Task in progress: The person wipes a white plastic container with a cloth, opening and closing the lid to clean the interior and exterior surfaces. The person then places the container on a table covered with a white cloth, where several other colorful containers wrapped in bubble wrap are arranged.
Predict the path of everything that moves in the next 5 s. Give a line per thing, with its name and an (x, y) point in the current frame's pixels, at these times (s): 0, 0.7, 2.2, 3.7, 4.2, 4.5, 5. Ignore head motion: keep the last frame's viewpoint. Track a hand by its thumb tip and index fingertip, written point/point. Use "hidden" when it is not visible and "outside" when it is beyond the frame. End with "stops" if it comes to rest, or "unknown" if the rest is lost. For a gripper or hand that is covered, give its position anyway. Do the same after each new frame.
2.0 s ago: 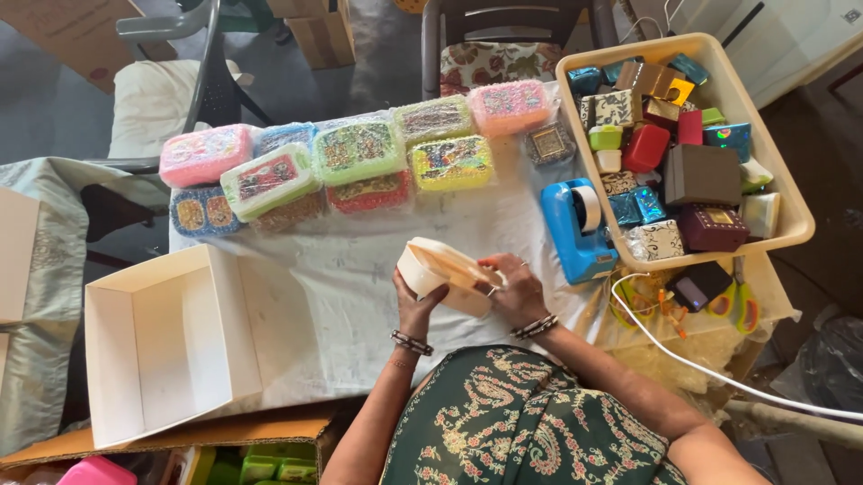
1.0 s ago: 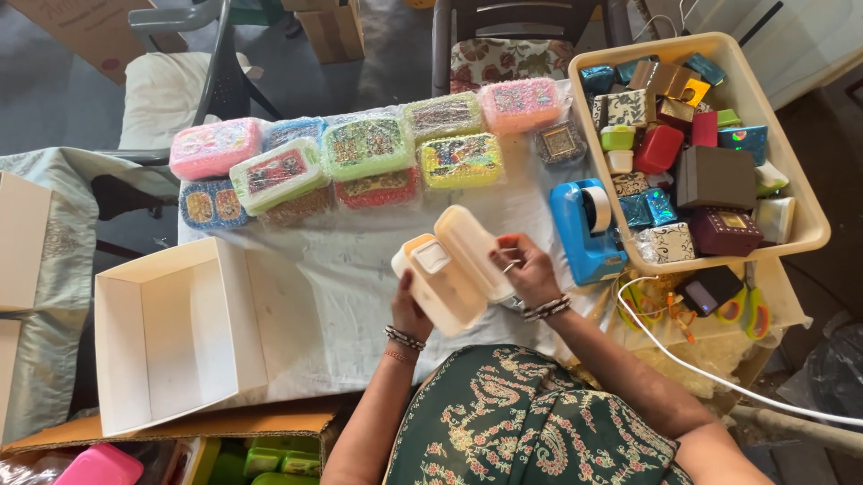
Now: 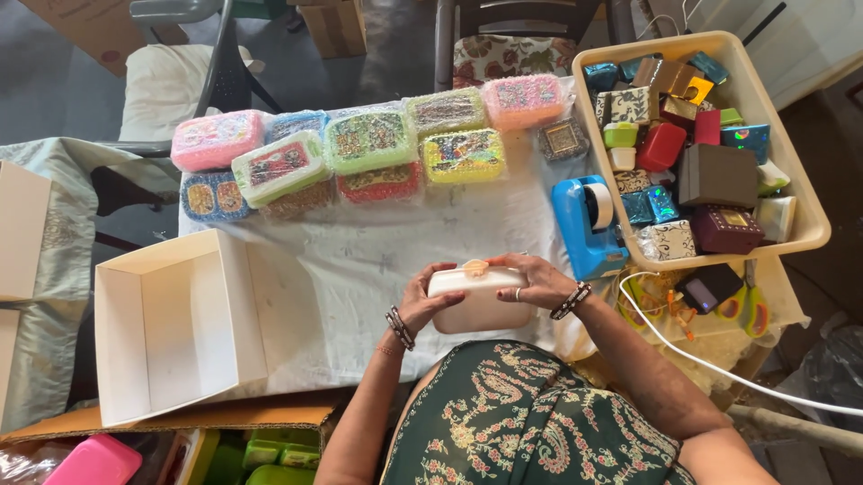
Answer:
white plastic container with cartoon lid: (479, 296) (483, 313) (467, 259) (462, 260) (461, 259) (473, 264) (472, 268)
small white wiping cloth: (524, 290) (524, 290) (497, 252) (536, 233) (542, 227) (533, 238) (448, 255)
left hand: (462, 297)/(455, 267) (464, 302)/(461, 278) (467, 302)/(437, 246) (474, 302)/(420, 251) (471, 290)/(419, 259) (469, 292)/(430, 261) (454, 292)/(443, 272)
right hand: (498, 301)/(486, 264) (494, 302)/(477, 282) (500, 261)/(494, 247) (494, 260)/(483, 232) (494, 256)/(486, 226) (507, 258)/(510, 233) (445, 284)/(437, 266)

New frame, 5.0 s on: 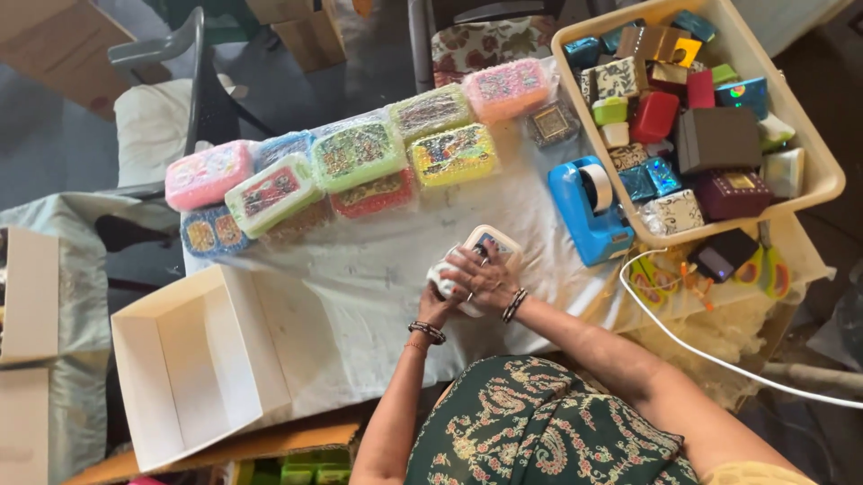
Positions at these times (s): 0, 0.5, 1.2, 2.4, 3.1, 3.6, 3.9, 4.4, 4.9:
white plastic container with cartoon lid: (477, 267) (480, 266) (484, 265) (494, 274) (468, 251) (475, 263) (486, 262) (497, 255) (490, 263)
small white wiping cloth: (446, 276) (497, 226) (503, 224) (520, 243) (505, 240) (487, 244) (480, 253) (506, 224) (485, 244)
left hand: (463, 293)/(450, 273) (470, 283)/(457, 256) (471, 285)/(458, 257) (490, 289)/(480, 284) (468, 277)/(450, 254) (479, 284)/(458, 251) (486, 274)/(471, 255) (495, 282)/(474, 244) (493, 283)/(470, 250)
right hand: (452, 288)/(442, 271) (502, 245)/(509, 217) (508, 243)/(510, 219) (530, 239)/(529, 238) (500, 252)/(505, 236) (499, 271)/(485, 240) (468, 263)/(469, 242) (521, 214)/(521, 220) (484, 246)/(485, 238)

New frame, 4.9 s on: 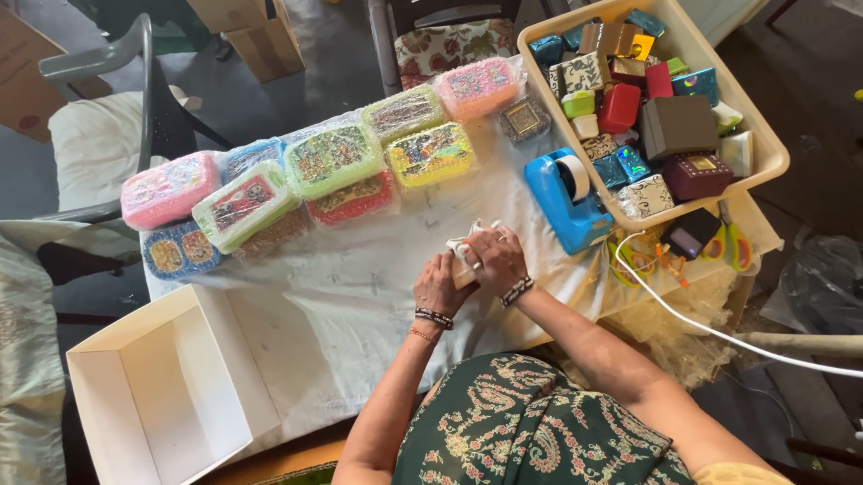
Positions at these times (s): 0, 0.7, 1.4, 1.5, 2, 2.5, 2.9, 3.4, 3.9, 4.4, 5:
white plastic container with cartoon lid: (472, 265) (460, 268) (453, 267) (458, 271) (449, 289) (434, 300) (473, 269) (474, 261) (474, 263) (476, 260) (489, 282)
small white wiping cloth: (467, 248) (464, 233) (468, 239) (475, 237) (440, 260) (453, 264) (492, 219) (452, 270) (489, 224) (461, 257) (514, 249)
left hand: (477, 285)/(452, 254) (464, 291)/(439, 262) (453, 299)/(422, 271) (465, 310)/(439, 265) (471, 312)/(440, 275) (441, 330)/(411, 291) (461, 314)/(413, 284) (472, 310)/(423, 258) (472, 307)/(427, 259) (467, 300)/(430, 260) (486, 308)/(449, 258)
right hand: (466, 250)/(467, 241) (481, 231)/(477, 228) (485, 235)/(465, 237) (487, 223)/(469, 227) (452, 267)/(444, 262) (466, 259)/(458, 263) (502, 217)/(504, 219) (454, 285)/(444, 261) (495, 238)/(488, 224) (462, 268)/(455, 252) (521, 265)/(523, 246)

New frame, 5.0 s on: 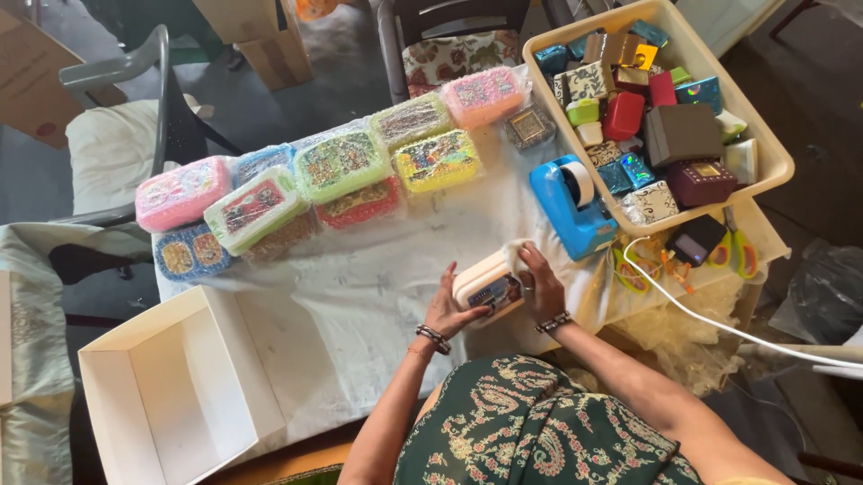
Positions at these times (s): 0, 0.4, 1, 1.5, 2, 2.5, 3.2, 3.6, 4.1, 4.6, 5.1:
white plastic container with cartoon lid: (491, 286) (495, 276) (496, 280) (477, 277) (477, 281) (483, 279) (491, 280) (494, 266) (488, 268) (493, 264) (470, 271)
small white wiping cloth: (516, 253) (477, 271) (514, 242) (462, 264) (475, 247) (494, 243) (485, 246) (514, 218) (492, 234) (512, 227) (461, 254)
left hand: (488, 311)/(451, 261) (492, 302)/(463, 271) (498, 307)/(473, 274) (495, 293)/(473, 271) (496, 300)/(468, 270) (494, 304)/(465, 267) (493, 300)/(475, 270) (489, 294)/(469, 266) (489, 293)/(468, 263) (487, 295)/(468, 265) (486, 283)/(464, 264)
right hand: (523, 269)/(525, 250) (491, 279)/(484, 262) (530, 239)/(517, 239) (470, 266)/(470, 260) (491, 240)/(482, 243) (510, 238)/(494, 239) (491, 244)/(495, 242) (525, 217)/(525, 219) (492, 239)/(491, 234) (524, 218)/(504, 220) (468, 253)/(467, 250)

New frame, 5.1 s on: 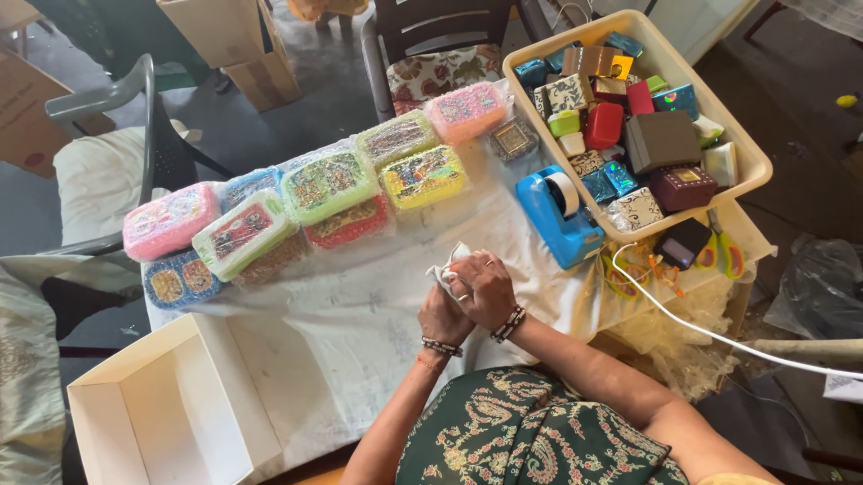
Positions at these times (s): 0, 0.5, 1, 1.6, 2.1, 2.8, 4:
white plastic container with cartoon lid: (461, 286) (455, 292) (438, 299) (451, 283) (455, 286) (461, 293) (462, 300)
small white wiping cloth: (450, 269) (454, 262) (485, 254) (467, 278) (453, 274) (458, 266) (468, 261)
left hand: (478, 298)/(455, 279) (472, 310)/(441, 277) (430, 301)/(407, 293) (445, 301)/(411, 267) (458, 326)/(418, 273) (464, 331)/(421, 284) (468, 337)/(424, 292)
right hand: (458, 269)/(456, 265) (461, 252)/(453, 257) (501, 234)/(482, 237) (467, 294)/(470, 270) (451, 293)/(441, 271) (458, 290)/(449, 266) (470, 285)/(464, 260)

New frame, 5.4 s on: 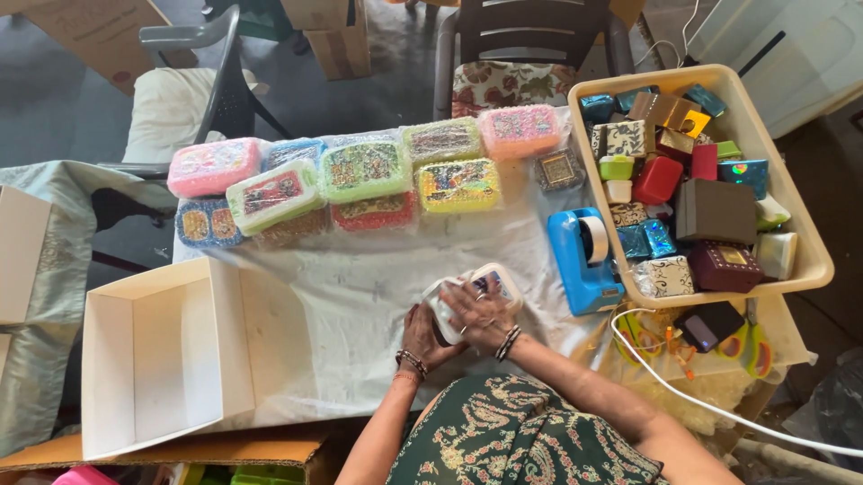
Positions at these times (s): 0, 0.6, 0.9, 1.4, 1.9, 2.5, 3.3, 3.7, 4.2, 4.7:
white plastic container with cartoon lid: (475, 302) (468, 308) (472, 306) (473, 316) (475, 314) (484, 298) (486, 304) (514, 292) (500, 304) (482, 314)
small white wiping cloth: (446, 296) (464, 270) (455, 293) (476, 305) (506, 288) (453, 290) (518, 269) (462, 282) (522, 274) (497, 277)
left hand: (468, 345)/(438, 294) (466, 346)/(430, 291) (468, 348)/(429, 292) (470, 363)/(431, 306) (468, 359)/(430, 302) (461, 315)/(450, 287) (474, 316)/(459, 290) (490, 315)/(477, 280) (492, 332)/(477, 285) (479, 340)/(447, 288)
right hand: (451, 317)/(442, 290) (474, 290)/(470, 271) (459, 314)/(453, 290) (478, 329)/(468, 305) (510, 290)/(509, 275) (463, 306)/(456, 281) (527, 268)/(525, 260) (471, 298)/(468, 279) (535, 264)/(532, 267) (503, 279)/(508, 270)

